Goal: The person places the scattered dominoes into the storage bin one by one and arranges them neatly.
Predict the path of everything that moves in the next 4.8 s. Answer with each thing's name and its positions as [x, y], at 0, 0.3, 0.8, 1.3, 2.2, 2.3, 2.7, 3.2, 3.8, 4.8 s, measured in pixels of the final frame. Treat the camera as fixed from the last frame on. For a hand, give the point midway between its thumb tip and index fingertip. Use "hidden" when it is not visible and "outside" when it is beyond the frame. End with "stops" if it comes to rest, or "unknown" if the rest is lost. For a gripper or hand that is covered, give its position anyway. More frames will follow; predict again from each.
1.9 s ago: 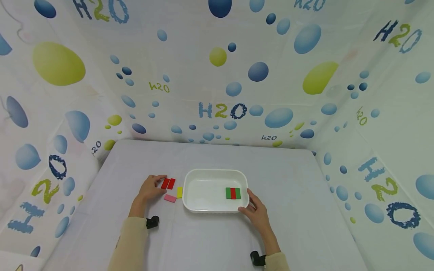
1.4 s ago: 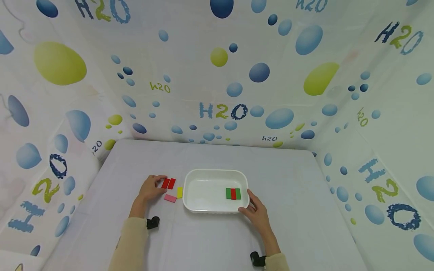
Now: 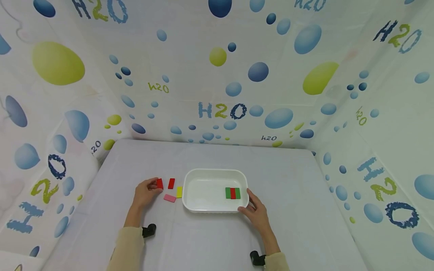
red domino: [159, 184] [159, 184] [158, 181] [160, 173] [183, 170] [187, 171] [202, 174] [215, 179] [221, 185] [224, 191]
left hand: [154, 184] [153, 183] [151, 180] [155, 173] [177, 170] [182, 170] [197, 174] [210, 178] [216, 184] [217, 190]

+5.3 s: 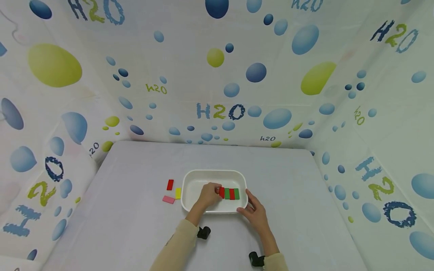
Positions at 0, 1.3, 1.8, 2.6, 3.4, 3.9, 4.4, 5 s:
left hand: [216, 192] [216, 192] [218, 187] [193, 162] [158, 168] [158, 180] [163, 182] [164, 183]

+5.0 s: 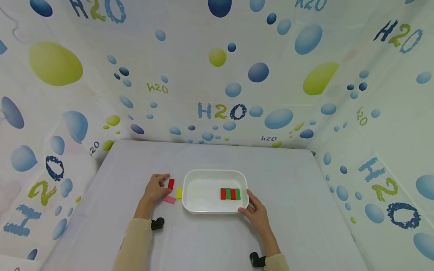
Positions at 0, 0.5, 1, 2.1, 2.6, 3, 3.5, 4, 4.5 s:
red domino: [171, 184] [171, 184] [168, 181] [166, 180] [163, 179] [162, 176] [169, 167] [185, 166] [203, 173]
left hand: [165, 182] [167, 184] [164, 182] [161, 181] [158, 179] [156, 176] [164, 166] [180, 166] [197, 173]

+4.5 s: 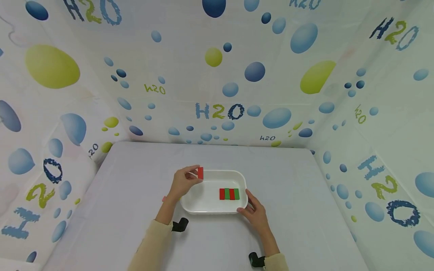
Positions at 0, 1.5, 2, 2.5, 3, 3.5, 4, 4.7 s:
red domino: [201, 173] [215, 191] [217, 193] stops
left hand: [195, 173] [210, 190] [211, 193] [211, 194] [211, 193] [212, 188] [203, 175] [152, 181]

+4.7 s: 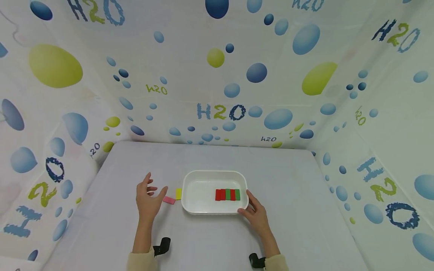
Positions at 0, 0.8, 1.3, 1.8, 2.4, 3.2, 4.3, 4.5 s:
pink domino: [169, 200] [169, 200] [169, 200] [169, 200] [169, 200] [166, 200] [163, 200] [160, 199]
left hand: [153, 181] [161, 198] [162, 199] [162, 199] [164, 199] [160, 199] [156, 200] [153, 199]

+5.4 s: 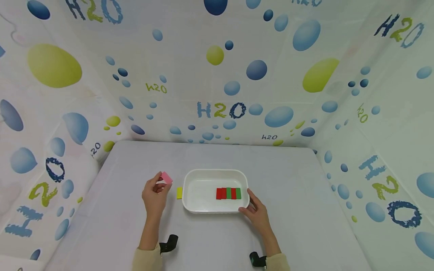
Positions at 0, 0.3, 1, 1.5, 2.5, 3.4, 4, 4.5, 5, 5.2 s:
pink domino: [167, 178] [179, 175] [207, 180] [211, 185] [213, 192] stops
left hand: [160, 177] [173, 174] [201, 178] [206, 185] [206, 191] [208, 192] [208, 192] [208, 191] [210, 183] [206, 175]

